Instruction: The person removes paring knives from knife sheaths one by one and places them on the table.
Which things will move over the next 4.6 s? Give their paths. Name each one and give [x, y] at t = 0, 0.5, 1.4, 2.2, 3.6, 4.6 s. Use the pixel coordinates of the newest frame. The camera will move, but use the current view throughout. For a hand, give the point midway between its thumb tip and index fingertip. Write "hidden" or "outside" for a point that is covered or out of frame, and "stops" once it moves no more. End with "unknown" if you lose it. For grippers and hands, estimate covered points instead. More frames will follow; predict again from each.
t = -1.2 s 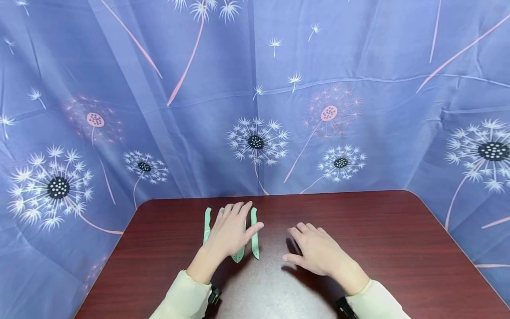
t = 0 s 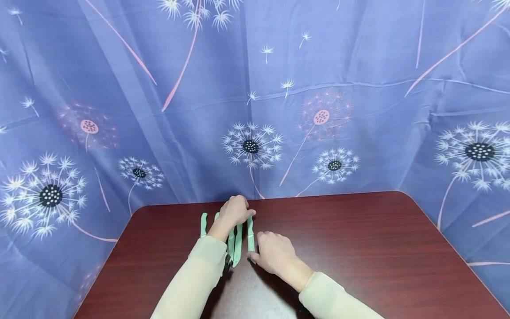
mint green paring knife: [250, 230] [252, 231] [256, 224] [262, 222] [270, 239] [271, 244]
mint green knife sheath: [251, 246] [253, 247] [265, 235] [278, 229] [289, 238] [288, 244]
left hand: [254, 210] [255, 214] [253, 207] [256, 213] [268, 240] [269, 246]
right hand: [257, 251] [257, 252] [272, 243] [286, 234] [297, 239] [292, 246]

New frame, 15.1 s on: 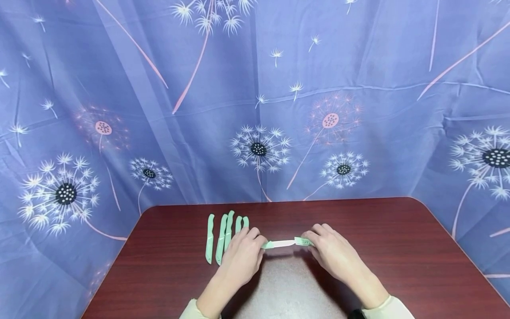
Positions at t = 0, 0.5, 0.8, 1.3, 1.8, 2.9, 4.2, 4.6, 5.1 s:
mint green paring knife: [272, 245] [271, 244] [273, 241] [287, 232] [308, 226] [333, 224] [338, 233] stops
mint green knife sheath: [307, 242] [312, 239] [318, 235] [329, 228] [342, 223] [346, 227] [347, 228] [347, 228] [350, 234]
left hand: [267, 247] [266, 245] [269, 243] [286, 234] [307, 229] [332, 229] [340, 231] [339, 230] [325, 225]
right hand: [308, 244] [313, 240] [320, 237] [331, 231] [344, 227] [348, 230] [348, 230] [347, 230] [346, 224]

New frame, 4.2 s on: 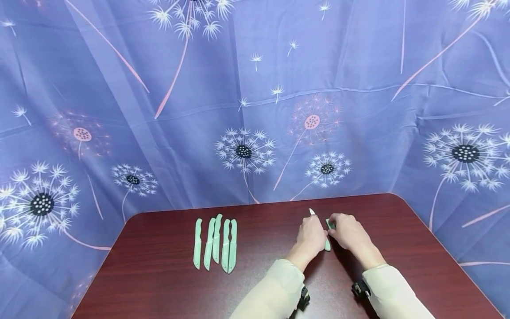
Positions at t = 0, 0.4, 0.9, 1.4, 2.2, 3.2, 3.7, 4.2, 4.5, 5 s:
mint green paring knife: [233, 238] [233, 238] [233, 238] [233, 238] [233, 238] [230, 245] [232, 245] [235, 247] [237, 246] [240, 247]
mint green knife sheath: [232, 257] [232, 257] [232, 257] [232, 257] [232, 257] [232, 258] [234, 256] [237, 256] [239, 256] [242, 253]
left hand: [325, 229] [325, 228] [311, 224] [285, 216] [249, 214] [238, 221] [241, 220] [243, 222] stops
right hand: [333, 228] [332, 228] [331, 222] [314, 224] [283, 240] [242, 258] [242, 258] [241, 260] [244, 260] [247, 259]

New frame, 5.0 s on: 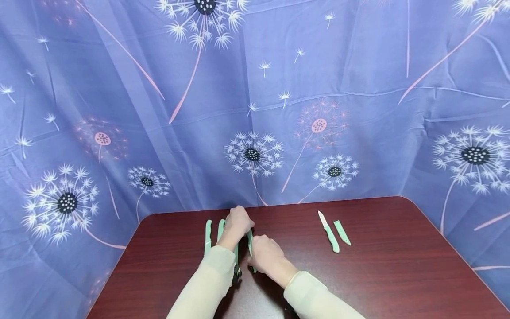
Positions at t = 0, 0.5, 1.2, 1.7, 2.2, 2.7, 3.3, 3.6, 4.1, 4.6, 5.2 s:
mint green paring knife: [250, 239] [255, 237] [263, 227] [267, 227] [273, 235] [277, 243] stops
mint green knife sheath: [251, 253] [258, 247] [274, 234] [282, 230] [289, 236] [292, 241] stops
left hand: [253, 225] [253, 223] [256, 215] [263, 225] [270, 237] [275, 244] stops
right hand: [255, 259] [264, 254] [280, 240] [290, 234] [295, 237] [298, 243] [297, 245] stops

